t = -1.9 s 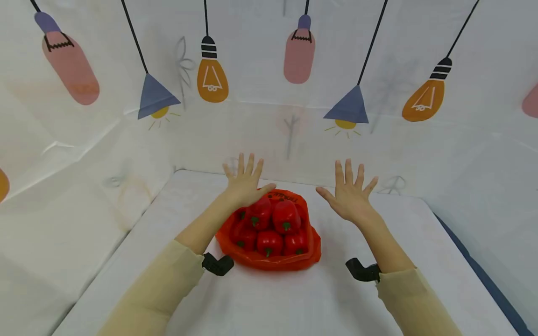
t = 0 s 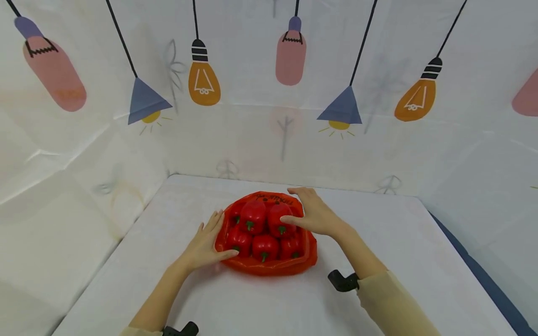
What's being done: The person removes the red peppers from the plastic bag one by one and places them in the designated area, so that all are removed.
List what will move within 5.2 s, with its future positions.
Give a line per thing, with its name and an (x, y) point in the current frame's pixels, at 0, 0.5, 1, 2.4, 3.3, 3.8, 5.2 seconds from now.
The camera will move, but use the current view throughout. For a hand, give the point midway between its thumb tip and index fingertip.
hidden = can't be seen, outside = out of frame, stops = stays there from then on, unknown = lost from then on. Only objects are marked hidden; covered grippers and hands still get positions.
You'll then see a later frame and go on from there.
red bell pepper: (280, 219) (282, 218) (284, 218) (308, 174) (340, 172) (354, 184) (335, 214)
right hand: (285, 206) (279, 215) (278, 219) (304, 174) (336, 172) (351, 185) (333, 212)

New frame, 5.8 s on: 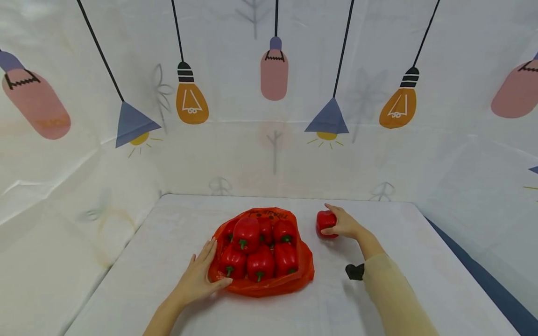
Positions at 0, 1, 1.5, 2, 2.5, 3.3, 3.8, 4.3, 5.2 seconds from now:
red bell pepper: (246, 234) (246, 234) (246, 234) (246, 234) (247, 232) (246, 232) (253, 220) (260, 212) (288, 197)
right hand: (326, 220) (307, 205) (276, 206) (243, 212) (241, 224) (241, 230) (248, 221) (255, 213) (285, 197)

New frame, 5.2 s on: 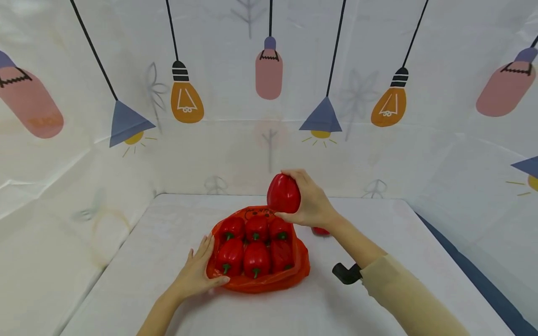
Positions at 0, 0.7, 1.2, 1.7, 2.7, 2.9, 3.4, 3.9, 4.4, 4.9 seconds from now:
red bell pepper: (283, 194) (321, 189) (343, 190) (357, 195) (351, 218) (348, 222) stops
right hand: (280, 194) (319, 189) (342, 192) (358, 198) (350, 219) (349, 222) (348, 225) (353, 217) (355, 205) (328, 196)

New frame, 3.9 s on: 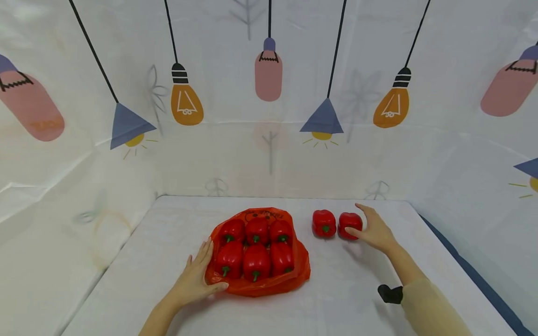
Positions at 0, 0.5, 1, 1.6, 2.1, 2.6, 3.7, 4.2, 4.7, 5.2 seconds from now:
red bell pepper: (256, 262) (256, 262) (256, 262) (256, 262) (256, 262) (256, 261) (256, 255) (263, 236) (267, 224) (281, 217)
right hand: (355, 219) (356, 207) (329, 199) (282, 200) (253, 229) (252, 255) (252, 255) (259, 238) (266, 226) (280, 218)

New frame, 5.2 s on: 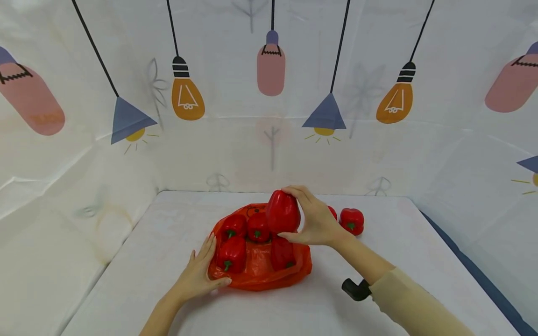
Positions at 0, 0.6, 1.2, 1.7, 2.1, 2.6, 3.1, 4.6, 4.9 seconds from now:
red bell pepper: (283, 213) (310, 205) (344, 201) (366, 199) (377, 200) (389, 209) (386, 220) (379, 224) (378, 223)
right hand: (282, 214) (311, 208) (347, 204) (369, 201) (381, 202) (391, 213) (387, 224) (382, 222) (380, 217)

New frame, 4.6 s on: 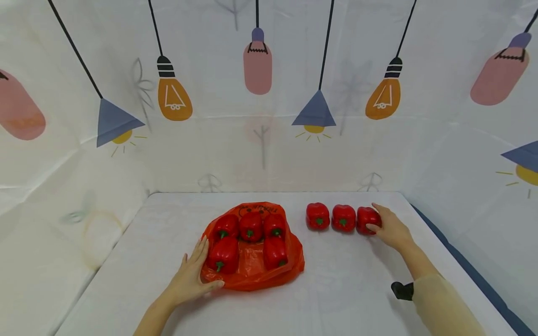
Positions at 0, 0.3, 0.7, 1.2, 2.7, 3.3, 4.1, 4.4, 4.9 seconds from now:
right hand: (373, 218) (370, 213) (356, 212) (338, 208) (258, 231) (233, 235) (224, 230) (223, 238) (219, 253)

